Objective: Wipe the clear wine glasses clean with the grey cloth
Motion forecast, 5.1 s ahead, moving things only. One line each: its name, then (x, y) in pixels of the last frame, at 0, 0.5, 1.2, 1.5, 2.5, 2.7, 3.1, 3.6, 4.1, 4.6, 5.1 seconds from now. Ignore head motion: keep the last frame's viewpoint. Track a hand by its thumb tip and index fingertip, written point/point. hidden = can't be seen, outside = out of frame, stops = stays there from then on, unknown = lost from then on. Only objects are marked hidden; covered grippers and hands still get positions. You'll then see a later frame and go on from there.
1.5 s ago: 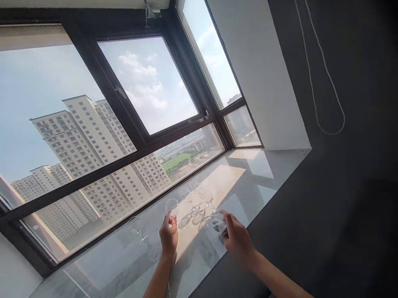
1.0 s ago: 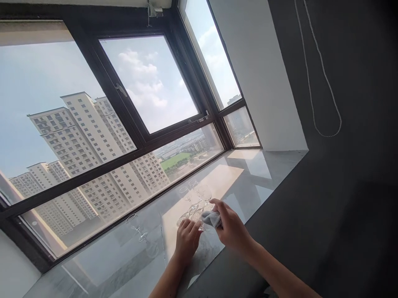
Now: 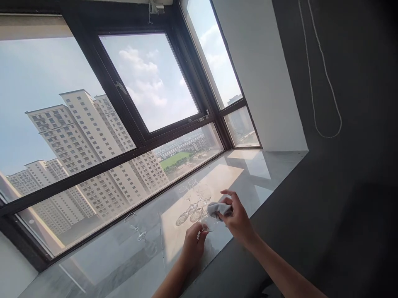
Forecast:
grey cloth: (218, 209) (216, 220) (219, 216) (219, 217) (223, 215) (222, 215) (220, 218) (206, 245) (211, 225) (209, 226) (222, 220)
clear wine glass: (206, 220) (203, 227) (186, 211) (189, 206) stops
clear wine glass: (135, 225) (135, 225) (135, 225) (135, 225) (135, 225) (133, 226) (137, 221) (196, 239) (197, 230) (196, 232) (184, 226)
left hand: (206, 229)/(206, 234) (207, 229)/(208, 234) (196, 216)/(195, 223) (198, 213)/(196, 212) (144, 225)/(131, 227) (145, 225)/(129, 231) (144, 226)/(147, 226) (187, 237)/(194, 234) (188, 236)/(192, 237) (193, 238)/(194, 242) (191, 232)/(190, 237)
right hand: (217, 211)/(220, 195) (214, 223)/(216, 208) (221, 220)/(220, 203) (221, 219)/(221, 204) (222, 217)/(224, 202) (222, 217)/(223, 203) (222, 221)/(220, 206) (213, 250)/(193, 239) (217, 232)/(207, 215) (217, 230)/(208, 213) (229, 223)/(222, 210)

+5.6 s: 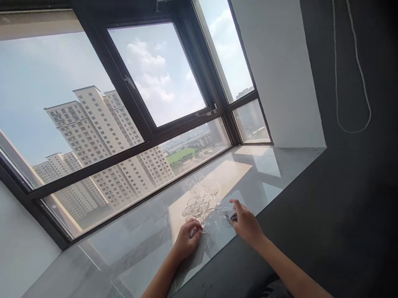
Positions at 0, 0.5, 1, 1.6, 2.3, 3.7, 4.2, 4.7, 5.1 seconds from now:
clear wine glass: (197, 197) (197, 197) (197, 197) (197, 197) (194, 202) (142, 236) stops
clear wine glass: (192, 220) (193, 216) (185, 214) (143, 223) stops
clear wine glass: hidden hidden hidden (207, 203) (207, 203) (207, 203) (207, 203) (208, 201) (156, 242)
left hand: (201, 232)/(203, 232) (208, 240)/(211, 222) (195, 242)/(198, 228) (156, 235)/(153, 229) (206, 219)/(205, 205) (150, 248)/(150, 241) (212, 228)/(214, 217) (224, 219)/(224, 208) (172, 259)/(172, 246)

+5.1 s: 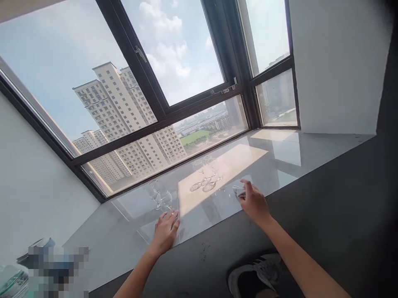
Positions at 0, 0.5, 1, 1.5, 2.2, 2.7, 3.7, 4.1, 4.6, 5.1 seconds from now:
clear wine glass: (166, 207) (152, 211) stops
clear wine glass: (201, 169) (201, 169) (201, 169) (197, 174) (173, 187) (166, 187) stops
clear wine glass: (215, 173) (215, 173) (215, 173) (215, 173) (215, 173) (215, 173) (213, 172) (175, 193) (168, 196) (167, 196)
left hand: (178, 221)/(179, 211) (160, 220)/(158, 214) (203, 197)/(203, 189) (212, 187)/(208, 181) (189, 194)/(184, 194) (178, 194)/(174, 194) (225, 186)/(224, 180) (189, 200)/(187, 196) (179, 203)/(173, 200) (219, 186)/(215, 178)

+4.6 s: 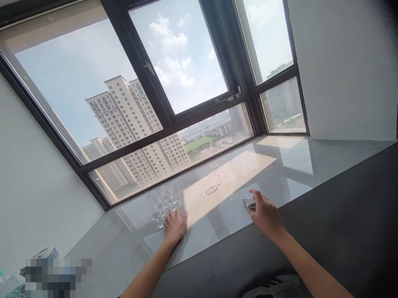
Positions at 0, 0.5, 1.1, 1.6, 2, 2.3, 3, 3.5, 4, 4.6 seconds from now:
grey cloth: (249, 201) (248, 199) (249, 201) (249, 203) (247, 206) (245, 206) (221, 197) (224, 178) (227, 182) (247, 189)
clear wine glass: (217, 175) (215, 180) (211, 185) (171, 215) (172, 210) (174, 210) (212, 198) (219, 191) (218, 190) (209, 185)
left hand: (185, 213)/(178, 209) (225, 195)/(221, 186) (226, 201)/(221, 192) (188, 231)/(184, 219) (187, 224)/(183, 218) (184, 215)/(178, 210) (211, 198)/(214, 198) (215, 196)/(218, 197) (213, 195)/(216, 197) (216, 194)/(216, 197)
right hand: (252, 203)/(249, 193) (253, 203)/(248, 192) (253, 204)/(248, 192) (251, 205)/(249, 193) (247, 208)/(246, 195) (246, 209)/(245, 196) (229, 199)/(222, 185) (232, 181)/(223, 167) (234, 184)/(226, 169) (253, 191)/(245, 178)

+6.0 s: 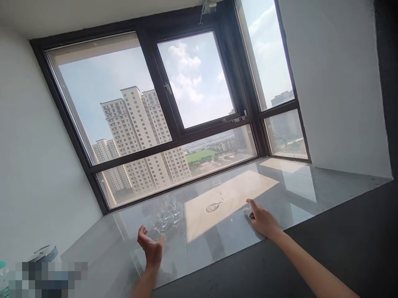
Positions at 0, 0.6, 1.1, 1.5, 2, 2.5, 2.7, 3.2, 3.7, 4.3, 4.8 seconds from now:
grey cloth: (249, 214) (234, 216) (225, 210) (233, 211) (233, 209) (242, 210) (243, 209) (243, 210) (243, 209) (241, 212) (230, 217)
clear wine glass: (158, 221) (158, 221) (158, 221) (158, 221) (158, 221) (158, 221) (158, 221) (158, 221) (158, 221) (160, 219) (189, 215)
clear wine glass: (153, 236) (202, 228) (215, 213) (214, 211) (214, 211) (216, 199) (218, 196) (219, 195) stops
left hand: (161, 232)/(145, 226) (200, 227)/(204, 222) (215, 220)/(219, 221) (213, 218)/(217, 214) (217, 219)/(219, 223) (223, 209)/(223, 207) (225, 205)/(224, 201) (226, 201)/(224, 200) (187, 216)/(183, 211) (167, 219)/(158, 217) (186, 221)/(187, 215)
right hand: (256, 215)/(247, 203) (242, 219)/(233, 205) (232, 215)/(224, 199) (237, 216)/(229, 199) (241, 214)/(233, 199) (249, 215)/(242, 200) (251, 214)/(244, 199) (250, 215)/(244, 201) (249, 213)/(243, 199) (246, 216)/(240, 202) (236, 221)/(229, 205)

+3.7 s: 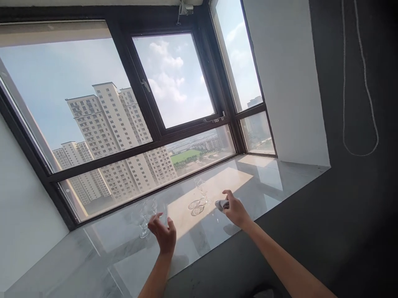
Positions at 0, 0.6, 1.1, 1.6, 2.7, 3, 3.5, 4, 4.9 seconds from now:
grey cloth: (222, 204) (220, 208) (209, 214) (199, 221) (217, 209) (219, 207) (221, 205) (220, 205) (209, 214)
clear wine glass: (143, 225) (139, 227) (170, 218) (192, 232) (196, 209) (199, 202) (205, 196) (204, 195) (204, 201)
left hand: (168, 219)/(163, 214) (147, 226)/(137, 225) (167, 224)/(168, 218) (184, 230)/(188, 228) (200, 219)/(202, 219) (208, 212)/(208, 208) (211, 205)/(210, 200) (211, 207)/(208, 200) (158, 217)/(155, 214)
right hand: (227, 208)/(222, 195) (224, 211)/(219, 199) (215, 217)/(208, 203) (208, 225)/(195, 206) (223, 213)/(217, 198) (225, 211)/(220, 197) (226, 208)/(222, 195) (225, 208)/(221, 194) (214, 218)/(208, 202)

